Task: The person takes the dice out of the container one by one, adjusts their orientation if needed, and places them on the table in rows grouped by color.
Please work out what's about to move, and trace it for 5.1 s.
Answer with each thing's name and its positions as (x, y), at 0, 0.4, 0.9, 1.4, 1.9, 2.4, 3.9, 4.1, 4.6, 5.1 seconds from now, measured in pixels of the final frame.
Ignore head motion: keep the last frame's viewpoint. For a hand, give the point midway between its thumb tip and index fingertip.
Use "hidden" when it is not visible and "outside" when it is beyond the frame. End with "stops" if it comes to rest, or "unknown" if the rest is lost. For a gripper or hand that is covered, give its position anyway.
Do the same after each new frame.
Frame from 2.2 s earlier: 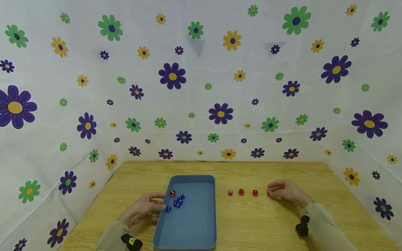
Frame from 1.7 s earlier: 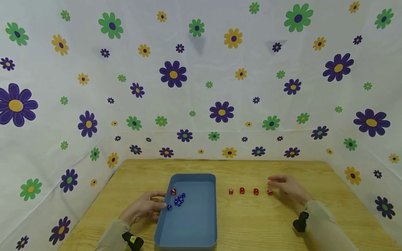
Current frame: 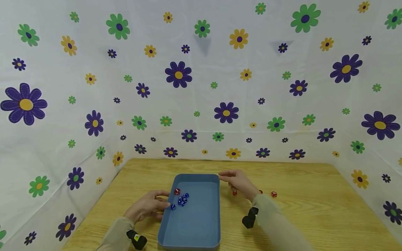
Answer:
red die with white pips: (177, 192) (177, 192) (177, 192) (177, 192) (177, 192) (177, 192) (188, 183) (193, 181) (210, 179) (226, 179)
right hand: (212, 173) (200, 170) (182, 176) (175, 180) (173, 185) (172, 185) (184, 175) (188, 174) (204, 172) (219, 172)

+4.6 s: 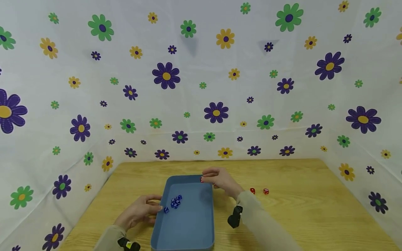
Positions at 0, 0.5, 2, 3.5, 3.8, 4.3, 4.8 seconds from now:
red die with white pips: (202, 180) (218, 179) (265, 182) (280, 190) stops
right hand: (196, 173) (211, 172) (255, 175) (267, 183) (268, 183) (269, 178) (255, 175)

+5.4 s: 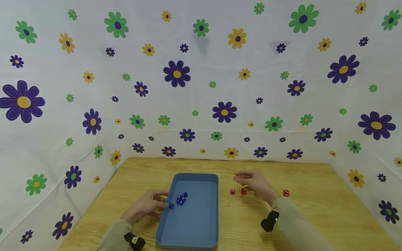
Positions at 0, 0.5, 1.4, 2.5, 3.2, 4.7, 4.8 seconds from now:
blue die with white pips: (171, 206) (171, 206) (171, 206) (172, 205) (173, 202) (223, 186) (225, 188)
right hand: (228, 173) (210, 172) (177, 184) (167, 199) (168, 195) (215, 179) (217, 181)

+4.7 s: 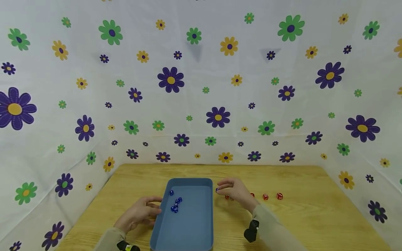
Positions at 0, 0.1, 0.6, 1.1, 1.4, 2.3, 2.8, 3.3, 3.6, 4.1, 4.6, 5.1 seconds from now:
blue die with white pips: (218, 190) (220, 192) (221, 201) (221, 206) stops
right hand: (210, 183) (212, 186) (212, 195) (212, 200) (212, 203) (213, 201) (208, 188) (193, 181) (180, 180) (170, 186) (169, 198) (171, 199)

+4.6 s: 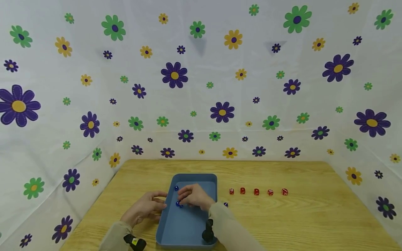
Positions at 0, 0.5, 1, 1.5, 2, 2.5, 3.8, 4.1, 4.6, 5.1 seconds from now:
blue die with white pips: (181, 205) (181, 203) (181, 203) (180, 201) (183, 195) (192, 189) (230, 188) (235, 191) (237, 200) (238, 203)
right hand: (174, 193) (175, 195) (175, 198) (175, 195) (178, 187) (186, 182) (220, 182) (226, 184) (227, 193) (227, 197)

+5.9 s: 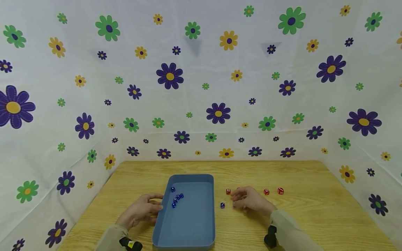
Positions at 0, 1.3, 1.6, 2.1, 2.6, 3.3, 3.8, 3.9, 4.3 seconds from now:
right hand: (223, 195) (196, 179) (189, 178) (177, 181) (174, 186) (176, 190) (176, 190) (176, 190) (177, 187)

